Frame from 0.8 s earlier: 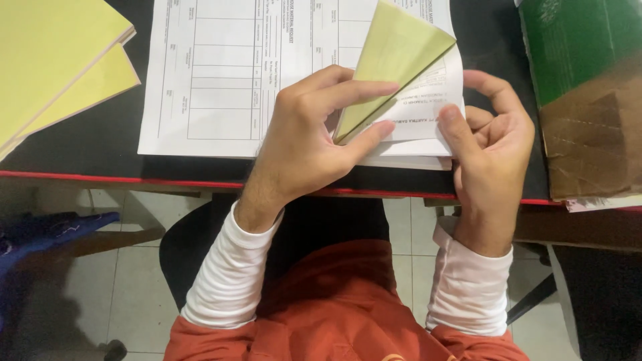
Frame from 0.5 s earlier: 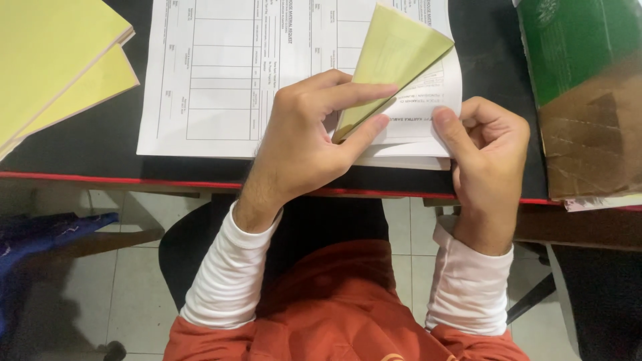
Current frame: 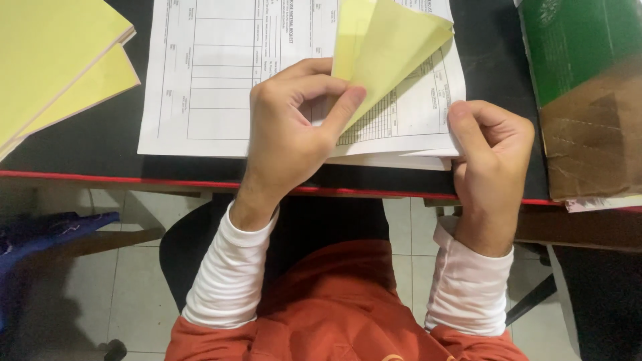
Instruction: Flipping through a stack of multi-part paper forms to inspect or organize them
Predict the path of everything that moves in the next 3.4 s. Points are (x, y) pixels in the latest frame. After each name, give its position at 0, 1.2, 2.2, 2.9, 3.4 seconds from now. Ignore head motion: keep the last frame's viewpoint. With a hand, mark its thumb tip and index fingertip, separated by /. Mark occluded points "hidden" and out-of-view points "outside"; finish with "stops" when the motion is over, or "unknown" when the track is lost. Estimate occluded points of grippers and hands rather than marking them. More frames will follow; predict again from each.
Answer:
left hand: (364, 92)/(363, 94) (401, 157)/(390, 87) (404, 151)/(397, 92) (403, 154)/(390, 82) (382, 114)/(379, 101)
right hand: (453, 105)/(444, 124) (446, 103)/(465, 144) (467, 121)/(443, 97) (442, 111)/(441, 121) (470, 99)/(456, 153)

